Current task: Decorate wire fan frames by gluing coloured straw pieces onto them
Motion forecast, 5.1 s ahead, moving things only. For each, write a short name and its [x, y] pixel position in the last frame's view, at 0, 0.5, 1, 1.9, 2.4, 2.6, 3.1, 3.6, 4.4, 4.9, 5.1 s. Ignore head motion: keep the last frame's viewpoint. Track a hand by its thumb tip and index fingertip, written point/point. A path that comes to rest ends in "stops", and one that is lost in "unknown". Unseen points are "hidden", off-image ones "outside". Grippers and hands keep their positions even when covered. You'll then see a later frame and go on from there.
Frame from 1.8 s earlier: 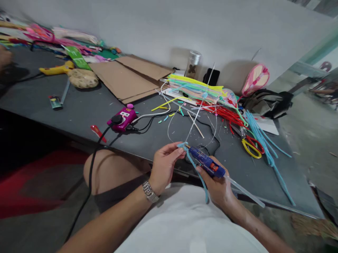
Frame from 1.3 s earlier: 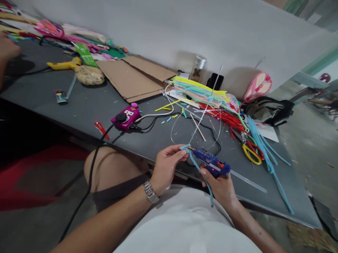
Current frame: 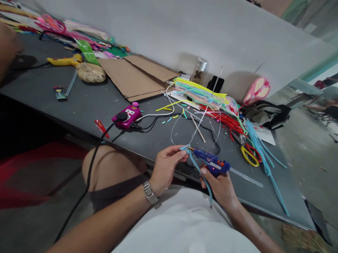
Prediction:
blue hot glue gun: [213, 162] [213, 164] [216, 169] [210, 183] [209, 185] [209, 186] [210, 189] [224, 180] [227, 179] [222, 174] [222, 169]
wire fan frame: [196, 129] [195, 129] [194, 127] [194, 130] [195, 132] [196, 133] [202, 139] [201, 135] [194, 131] [191, 124] [194, 124]
light blue fuzzy straw: [201, 172] [201, 171] [198, 173] [188, 158] [188, 159] [189, 160] [191, 163] [203, 176] [205, 177] [201, 171] [200, 170]
left hand: [189, 151]/[187, 148] [189, 151]/[186, 148] [188, 151]/[186, 148] [187, 149]/[185, 147] [189, 150]/[185, 150] [190, 151]/[186, 152] [194, 155]/[189, 157] [197, 156]/[193, 153] [194, 155]/[191, 155] [188, 146]/[185, 145] [185, 144]/[183, 143]
right hand: [199, 166]/[203, 179] [198, 167]/[201, 175] [199, 174]/[201, 170] [195, 185]/[197, 182] [196, 187]/[195, 182] [196, 187]/[195, 181] [197, 191]/[196, 187] [202, 182]/[204, 178] [206, 183]/[208, 180] [206, 178]/[207, 175] [207, 174]/[209, 169]

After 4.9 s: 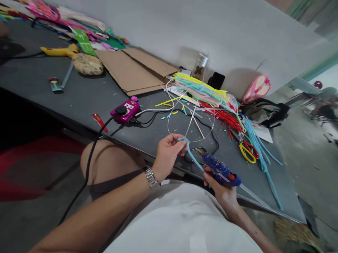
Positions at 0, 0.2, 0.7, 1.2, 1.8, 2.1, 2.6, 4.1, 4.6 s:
blue hot glue gun: [220, 169] [220, 165] [206, 162] [206, 162] [207, 164] [208, 165] [207, 164] [239, 163] [239, 163]
wire fan frame: [191, 119] [194, 119] [203, 120] [207, 124] [211, 126] [211, 127] [210, 126] [204, 130] [204, 130]
light blue fuzzy straw: [200, 166] [199, 165] [195, 168] [196, 168] [194, 166] [195, 167] [194, 168] [210, 179] [218, 169]
left hand: [188, 141]/[185, 140] [185, 140]/[183, 138] [183, 141]/[183, 139] [183, 142]/[184, 140] [183, 143]/[185, 140] [183, 143]/[185, 141] [183, 144]/[185, 141] [194, 149]/[192, 147] [193, 151]/[192, 149]
right hand: [204, 173]/[206, 170] [206, 169]/[207, 164] [200, 168]/[202, 164] [200, 168]/[202, 165] [201, 169]/[204, 168] [201, 170]/[205, 169] [201, 169]/[204, 168] [197, 164]/[194, 160] [197, 150]/[194, 152]

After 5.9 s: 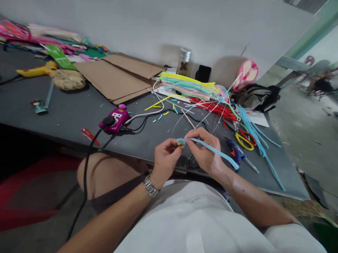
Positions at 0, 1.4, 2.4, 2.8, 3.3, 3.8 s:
wire fan frame: [200, 122] [195, 138] [184, 155] [183, 157] [183, 154] [180, 156]
light blue fuzzy straw: [213, 149] [201, 153] [190, 158] [192, 161] [193, 155] [190, 152]
left hand: [186, 146]/[184, 146] [177, 137]/[177, 139] [173, 138]/[170, 142] [173, 140]/[170, 147] [171, 145]/[169, 147] [167, 149]/[164, 152]
right hand: [188, 139]/[187, 141] [185, 138]/[183, 138] [181, 143]/[179, 149] [182, 146]/[181, 151] [184, 142]/[182, 147] [179, 144]/[178, 148]

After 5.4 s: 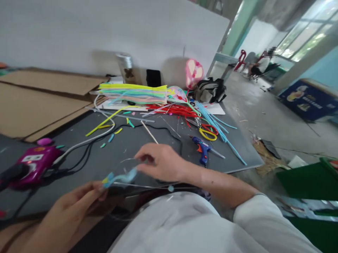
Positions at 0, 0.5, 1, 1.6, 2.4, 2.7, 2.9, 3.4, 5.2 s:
wire fan frame: hidden [115, 150] [115, 147] [141, 151] [133, 143] [138, 142] [138, 143] [134, 144] [118, 163]
light blue fuzzy straw: [125, 178] [64, 153] [93, 146] [126, 150] [119, 175] [107, 195] [111, 205] [119, 186] [122, 172]
red and yellow handled scissors: [207, 130] [203, 131] [188, 130] [152, 127] [175, 168] [160, 165] [159, 166] [162, 164] hidden
right hand: [140, 164]/[139, 161] [203, 132]/[206, 135] unknown

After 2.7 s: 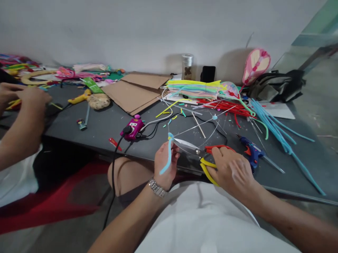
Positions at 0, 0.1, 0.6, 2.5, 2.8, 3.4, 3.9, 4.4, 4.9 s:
wire fan frame: [194, 127] [195, 128] [192, 127] [177, 140] [179, 141] [188, 141] [187, 143] [188, 144] [183, 136]
light blue fuzzy straw: [170, 158] [172, 166] [179, 155] [194, 129] stops
red and yellow handled scissors: [203, 154] [202, 154] [203, 154] hidden [274, 142] [283, 151] stops
left hand: [176, 139]/[173, 146] [176, 138]/[174, 145] [176, 139]/[175, 146] [161, 139]/[159, 146] [161, 139]/[159, 144] [166, 143]/[165, 144] [167, 146]/[166, 148] [167, 145]/[167, 149] [167, 138]/[165, 140]

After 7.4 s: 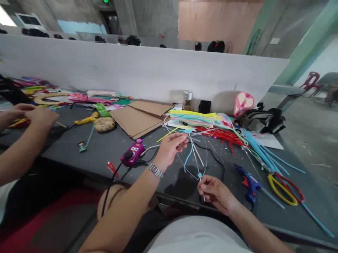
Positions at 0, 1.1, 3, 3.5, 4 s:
wire fan frame: [194, 155] [189, 164] [205, 156] [203, 157] [204, 163]
left hand: [189, 136]/[187, 137] [187, 146]/[181, 144] [200, 138]/[198, 140] [202, 139]/[200, 143] [204, 140]/[203, 146]
right hand: [200, 186]/[202, 186] [226, 188]/[226, 189] unknown

